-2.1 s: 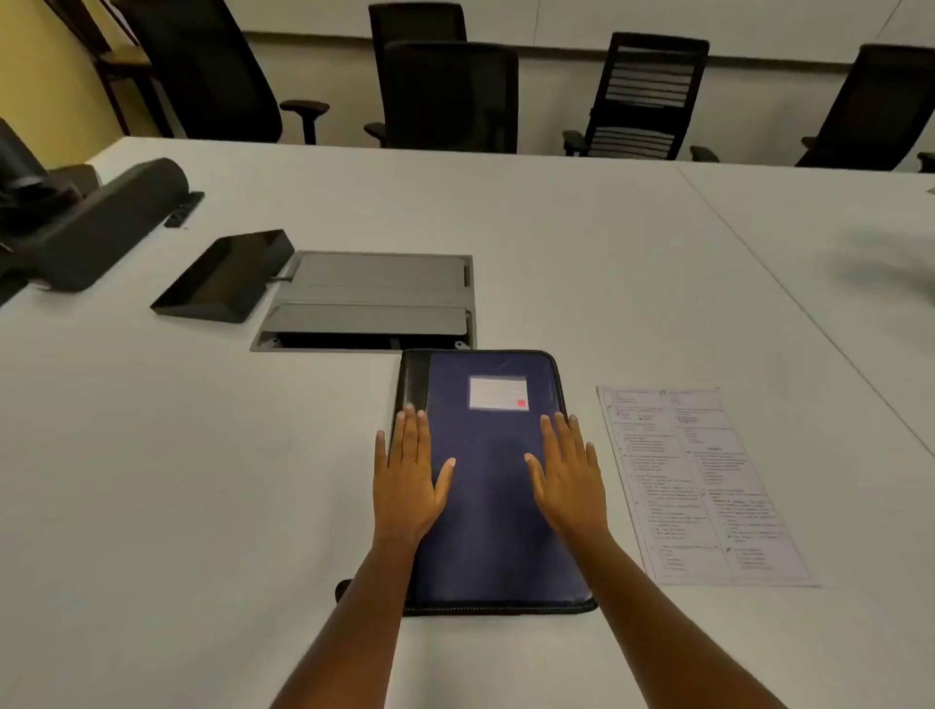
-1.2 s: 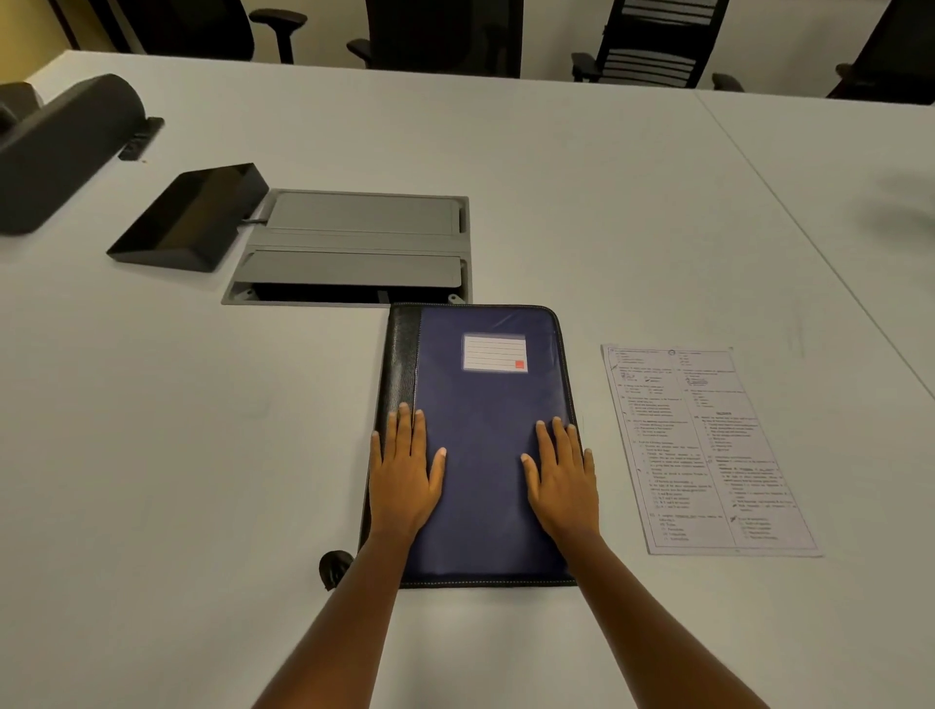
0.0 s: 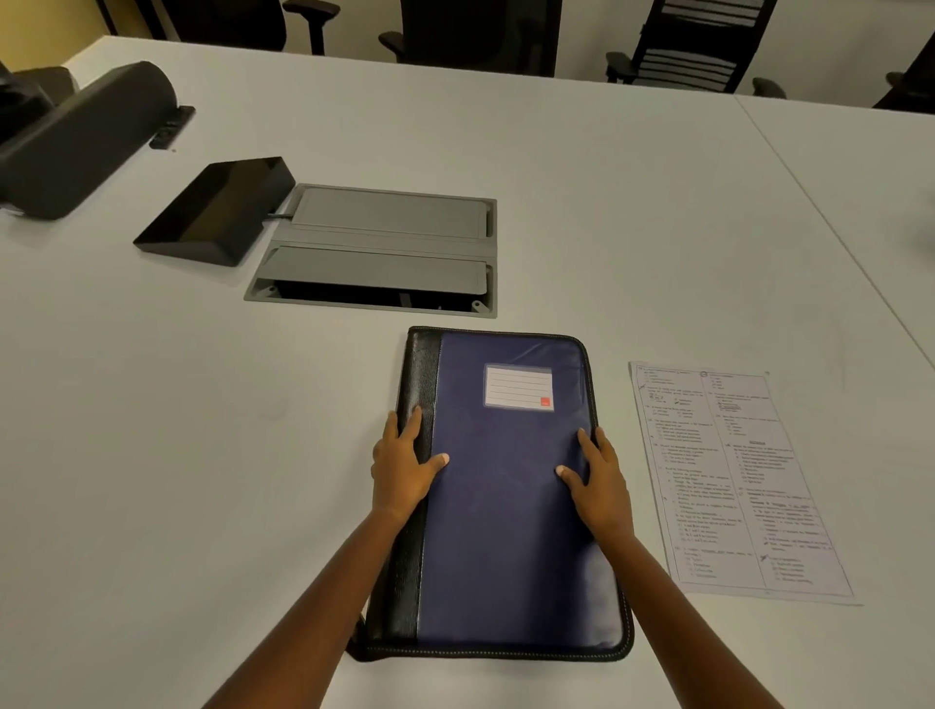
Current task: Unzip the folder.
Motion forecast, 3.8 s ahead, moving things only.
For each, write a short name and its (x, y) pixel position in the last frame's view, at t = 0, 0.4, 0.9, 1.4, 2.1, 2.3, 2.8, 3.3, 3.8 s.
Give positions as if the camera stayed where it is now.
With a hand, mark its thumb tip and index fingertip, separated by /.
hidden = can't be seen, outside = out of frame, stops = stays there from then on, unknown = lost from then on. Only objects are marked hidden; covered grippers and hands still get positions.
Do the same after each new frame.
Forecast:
left hand: (446, 452)/(411, 403) (450, 418)/(426, 380) (464, 369)/(436, 339) (454, 360)/(438, 368) (458, 379)/(433, 359) (459, 378)/(433, 356) (458, 365)/(434, 357) (543, 398)/(516, 378) (540, 398)/(513, 373)
right hand: (560, 463)/(584, 426) (525, 430)/(541, 397) (481, 344)/(472, 339) (429, 325)/(407, 330) (452, 318)/(446, 326) (471, 321)/(464, 329) (512, 324)/(507, 330) (508, 328)/(502, 333) (548, 329)/(541, 338)

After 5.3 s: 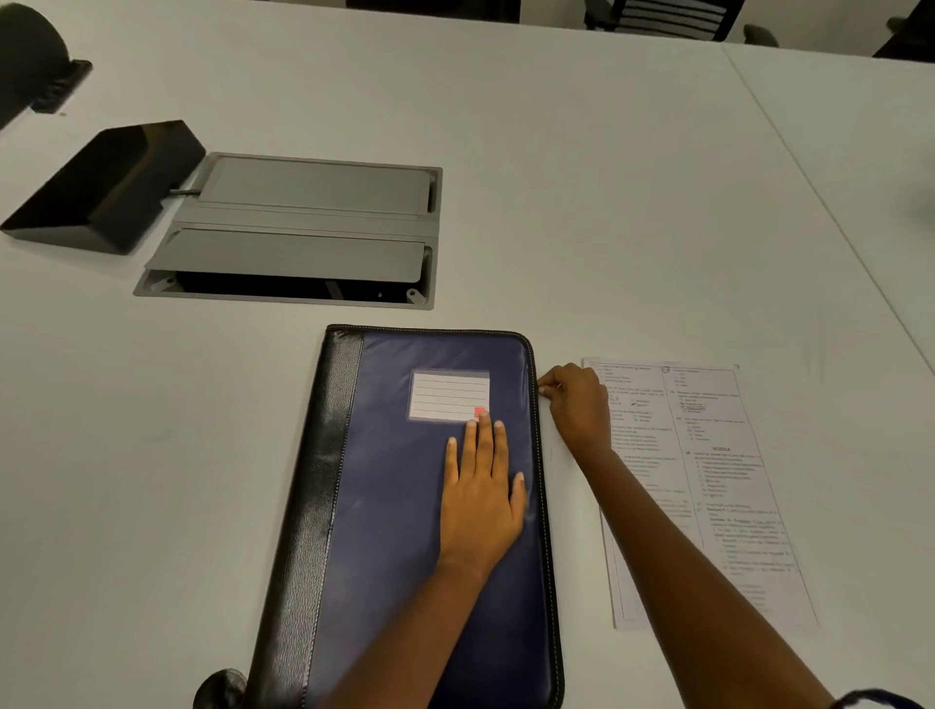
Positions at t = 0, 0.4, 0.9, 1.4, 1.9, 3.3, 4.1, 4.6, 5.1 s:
navy blue zippered folder: (418, 497) (418, 497) (414, 505) (416, 506) (423, 506) (420, 491) (426, 457) (425, 465) (421, 462)
left hand: (514, 477)/(488, 432) (515, 476)/(490, 438) (515, 484)/(490, 450) (520, 543)/(496, 502) (526, 552)/(502, 518) (559, 675)/(553, 537) (576, 596)/(548, 477) (546, 621)/(515, 507) (485, 619)/(470, 520)
right hand: (550, 385)/(540, 387) (554, 429)/(545, 429) (556, 470)/(548, 464) (560, 468)/(552, 459) (571, 489)/(564, 482) (563, 460)/(553, 459) (591, 520)/(582, 527) (596, 556)/(585, 553) (600, 588)/(588, 589)

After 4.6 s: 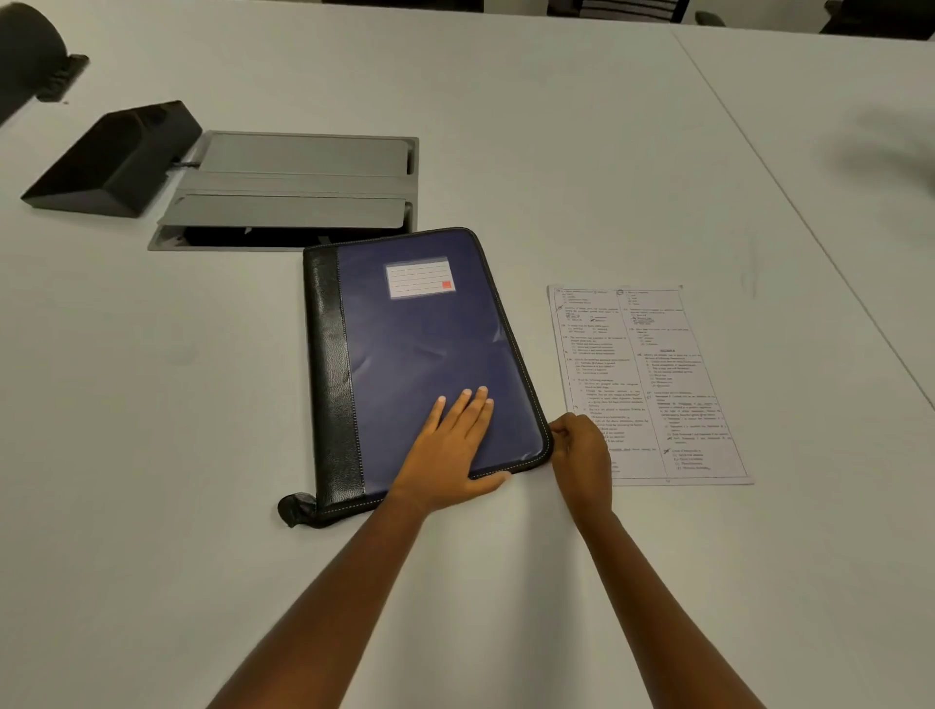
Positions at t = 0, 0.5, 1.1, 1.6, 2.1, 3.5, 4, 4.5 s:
navy blue zippered folder: (413, 360) (411, 359) (404, 363) (404, 362) (406, 363) (395, 354) stops
left hand: (518, 465)/(492, 395) (470, 479)/(455, 410) (464, 462)/(452, 421) (363, 437)/(340, 390) (364, 436)/(342, 391) (374, 502)/(343, 439) (378, 526)/(370, 470) (381, 506)/(375, 465)
right hand: (561, 432)/(552, 432) (566, 456)/(556, 459) (541, 483)/(534, 485) (544, 484)/(534, 482) (524, 506)/(513, 493) (457, 497)/(458, 495) (503, 492)/(502, 492) (470, 491)/(471, 485)

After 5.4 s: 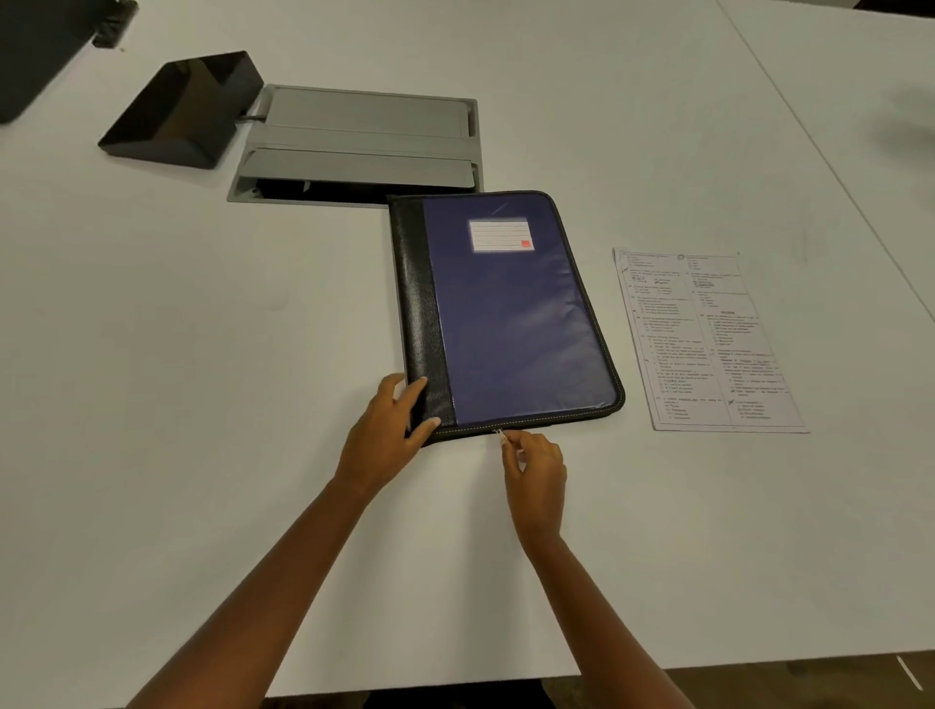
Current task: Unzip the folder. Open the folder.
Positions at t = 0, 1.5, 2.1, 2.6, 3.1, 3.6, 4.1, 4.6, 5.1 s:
navy blue zippered folder: (494, 304) (494, 302) (496, 303) (500, 302) (508, 276) (439, 298) (379, 309) (381, 318) (384, 318)
left hand: (436, 416)/(420, 373) (409, 405)/(413, 374) (461, 372)/(434, 332) (470, 361)/(439, 320) (530, 208)/(500, 163) (409, 158)/(417, 136) (249, 233)/(238, 195) (336, 343)/(307, 293) (397, 385)/(366, 390)
right hand: (510, 437)/(511, 432) (421, 451)/(426, 462) (580, 361)/(593, 352) (607, 348)/(604, 354) (606, 235)/(596, 265) (463, 220)/(438, 226) (487, 346)/(482, 337) (492, 372)/(502, 341) (494, 372)/(505, 349)

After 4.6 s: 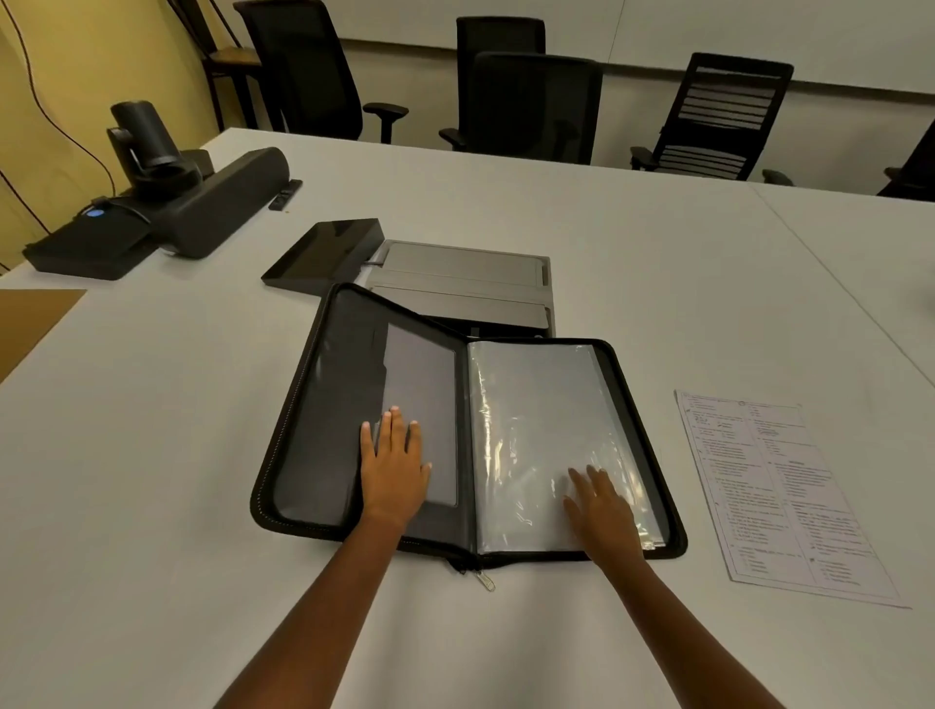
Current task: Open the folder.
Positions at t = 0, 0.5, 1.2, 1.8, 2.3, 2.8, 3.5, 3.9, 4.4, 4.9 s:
navy blue zippered folder: (470, 437) (469, 437) (446, 435) (448, 433) (457, 435) (490, 415) (499, 414) (503, 404) (511, 397) (515, 397)
left hand: (431, 456)/(412, 410) (476, 501)/(442, 502) (418, 472)/(390, 478) (404, 500)/(357, 478) (395, 485)/(332, 468) (408, 459)/(368, 410) (486, 491)/(431, 473) (471, 471)/(417, 452) (459, 458)/(420, 430) (467, 487)/(421, 467)
right hand: (565, 498)/(573, 468) (571, 500)/(575, 476) (573, 494)/(577, 505) (573, 493)/(576, 464) (578, 509)/(592, 472) (581, 520)/(604, 485) (610, 477)/(622, 442) (613, 481)/(631, 479) (614, 496)/(640, 473) (643, 476)/(668, 451)

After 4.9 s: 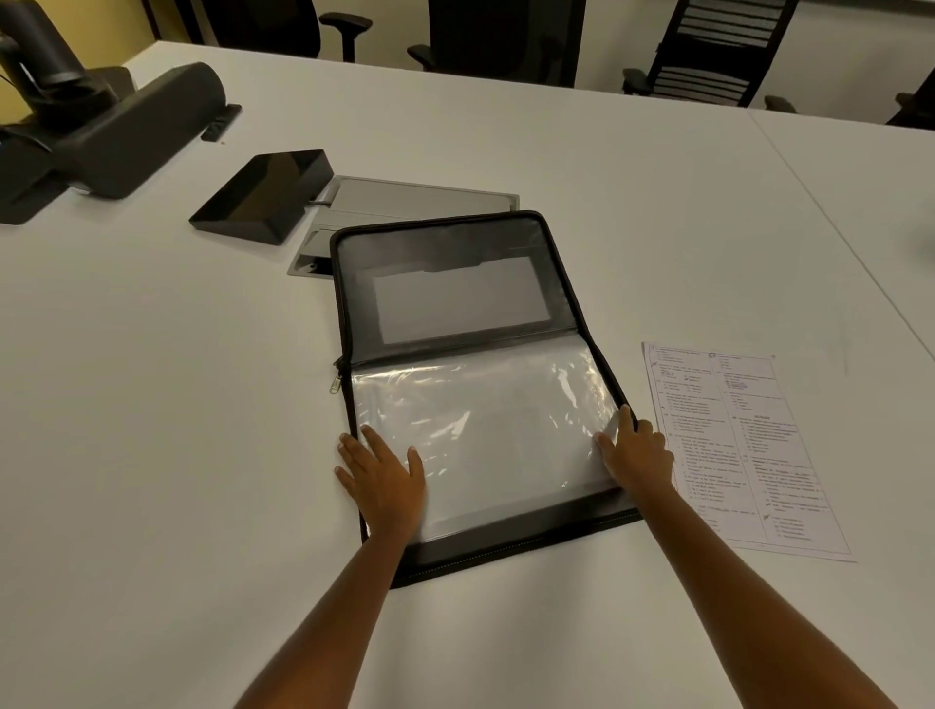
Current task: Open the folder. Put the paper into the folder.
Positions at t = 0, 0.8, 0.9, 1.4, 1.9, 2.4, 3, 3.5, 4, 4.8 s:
navy blue zippered folder: (469, 352) (484, 355) (485, 356) (486, 352) (488, 348) stops
printed sheet of paper: (736, 443) (736, 443) (736, 443) (736, 443) (736, 443) (736, 443) (736, 444) (740, 444) (755, 427) (811, 384)
left hand: (410, 450)/(362, 429) (410, 450)/(383, 425) (451, 456)/(428, 434) (564, 551)/(554, 482) (596, 500)/(575, 485) (717, 496)/(700, 457) (696, 490)/(686, 475) (694, 496)/(690, 473) (703, 471)/(679, 426) (735, 390)/(723, 369)
right hand: (599, 435)/(628, 408) (586, 483)/(625, 463) (589, 484)/(624, 462) (613, 481)/(625, 451) (654, 477)/(654, 450) (780, 493)/(792, 472) (798, 480)/(840, 498) (798, 465)/(798, 483) (837, 475)/(826, 454) (850, 448)/(853, 423)

